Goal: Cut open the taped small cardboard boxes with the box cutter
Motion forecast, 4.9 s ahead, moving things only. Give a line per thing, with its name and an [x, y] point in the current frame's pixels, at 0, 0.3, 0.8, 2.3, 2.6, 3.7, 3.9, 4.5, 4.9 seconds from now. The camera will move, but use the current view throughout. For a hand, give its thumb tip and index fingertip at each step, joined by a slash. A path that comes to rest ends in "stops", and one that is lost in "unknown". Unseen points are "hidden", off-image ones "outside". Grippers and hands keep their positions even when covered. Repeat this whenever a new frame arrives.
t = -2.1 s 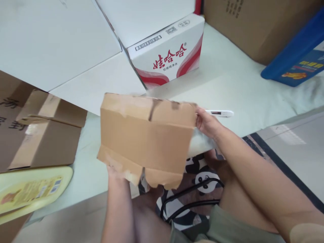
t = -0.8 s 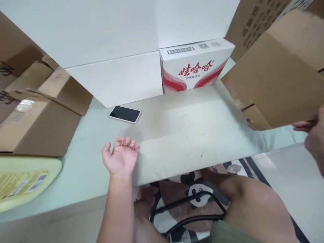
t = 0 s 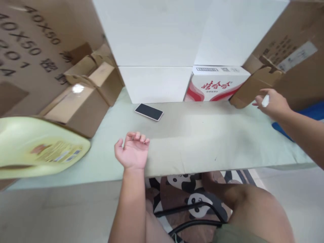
small taped brown cardboard box: [77, 109] [77, 109] [80, 112] [176, 162] [174, 163] [173, 160] [176, 160] [172, 163] [167, 162]
white box cutter: [265, 101] [192, 115] [72, 117] [238, 199] [225, 201] [210, 170] [236, 182] [206, 186] [211, 159]
left hand: [119, 135]/[131, 137] [101, 146]/[111, 148] [79, 152]/[85, 153] [161, 137]/[158, 126] [155, 130]/[149, 129] [157, 130]/[151, 131] [159, 131]/[155, 128] [165, 136]/[169, 133] [159, 135]/[161, 132]
right hand: [254, 100]/[256, 93] [183, 116]/[187, 119] [73, 118]/[57, 114] [211, 171]/[209, 177] [211, 198]/[206, 180] [197, 169]/[207, 164] [213, 179]/[208, 162] [193, 181]/[183, 169] [196, 161]/[188, 161]

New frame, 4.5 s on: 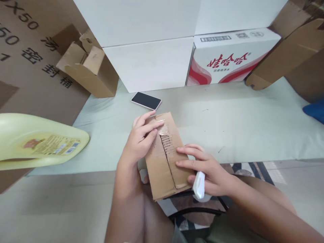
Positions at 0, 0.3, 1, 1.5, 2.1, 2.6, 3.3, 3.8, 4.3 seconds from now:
small taped brown cardboard box: [166, 157] [163, 155] [164, 144] [173, 137] [173, 145] [173, 148] [161, 145] [162, 143] [161, 142]
white box cutter: [199, 185] [210, 154] [226, 142] [231, 146] [233, 146] [233, 145] [224, 148] [208, 152] [204, 158]
left hand: [156, 128]/[163, 125] [149, 128]/[153, 124] [126, 116]/[135, 118] unknown
right hand: [186, 178]/[175, 166] [192, 156]/[184, 155] [212, 147]/[201, 142] [231, 142]/[218, 143] [234, 141]/[219, 146] [235, 140]/[217, 146] [210, 144]/[206, 150] [192, 155]/[195, 152] [191, 172]/[190, 153]

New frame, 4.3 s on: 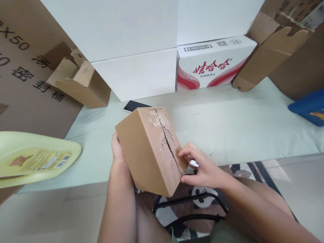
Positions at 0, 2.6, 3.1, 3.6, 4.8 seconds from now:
small taped brown cardboard box: [151, 151] [150, 147] [150, 147] [150, 146] [155, 144]
right hand: [180, 179]/[179, 160] [182, 171]/[175, 155] [182, 171]/[174, 155] [182, 170]/[175, 154] [182, 167]/[177, 147]

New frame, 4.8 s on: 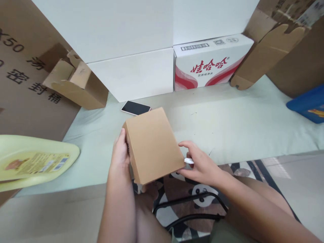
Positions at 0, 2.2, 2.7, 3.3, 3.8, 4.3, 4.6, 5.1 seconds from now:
small taped brown cardboard box: [153, 145] [155, 147] [165, 142] [184, 144] [187, 147] [176, 136] [174, 131] [172, 132]
white box cutter: [189, 161] [203, 146] [214, 142] hidden hidden [232, 134] [234, 138] [231, 138]
left hand: [125, 127]/[133, 129] [133, 140]/[126, 131] [122, 134]/[123, 134] [152, 159]/[154, 149] [151, 156]/[151, 150] [141, 150]/[140, 123] [146, 151]/[142, 126] [137, 141]/[138, 135]
right hand: [181, 168]/[176, 148] [190, 142]/[189, 131] [199, 136]/[199, 128] [206, 144]/[209, 126] [205, 145]/[218, 114] [212, 130]/[209, 127] [211, 133]/[218, 138] [210, 132]/[217, 138]

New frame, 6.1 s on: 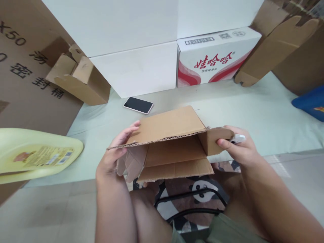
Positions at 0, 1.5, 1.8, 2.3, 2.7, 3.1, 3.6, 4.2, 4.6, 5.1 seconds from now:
small taped brown cardboard box: [168, 144] [177, 137] [179, 136] [181, 131] [180, 130] [181, 131] [179, 114] [163, 92] [163, 96] [166, 102]
white box cutter: [237, 139] [236, 126] [235, 125] [233, 124] [221, 143] [227, 135] [230, 130] [210, 142] [189, 141] [222, 130]
right hand: [215, 140]/[226, 145] [220, 119]/[220, 119] [219, 120]/[221, 119] [217, 120]/[217, 119] [224, 119]/[219, 118] [231, 117]/[231, 125] [222, 118]/[225, 127] [197, 134]/[196, 138] [181, 142]/[176, 132] [210, 118]/[208, 110]

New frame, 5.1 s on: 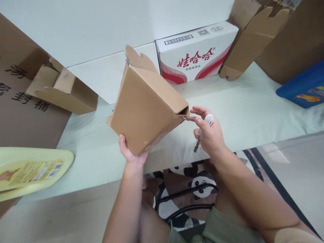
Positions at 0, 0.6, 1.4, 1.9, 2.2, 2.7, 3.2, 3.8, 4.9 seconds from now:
small taped brown cardboard box: [147, 107] [159, 113] [160, 118] [143, 109] [119, 102] [127, 102] [125, 96] [135, 101] [143, 103]
white box cutter: [205, 128] [207, 125] [199, 123] [205, 127] [195, 135] [193, 135] [193, 135] [190, 134] [187, 134]
left hand: [120, 133]/[132, 123] [130, 126]/[138, 125] [139, 145]/[126, 123] [108, 131]/[123, 122] [113, 133]/[124, 122] [120, 131]/[133, 121] [124, 131]/[137, 122] [121, 133]/[136, 121] [122, 134]/[136, 123]
right hand: [191, 118]/[191, 110] [193, 124]/[196, 119] [188, 121]/[190, 119] [218, 103]/[203, 122] [216, 108]/[194, 129] [206, 109]/[191, 130] [204, 110]/[191, 130] [196, 116]/[183, 132] [190, 118]/[181, 135]

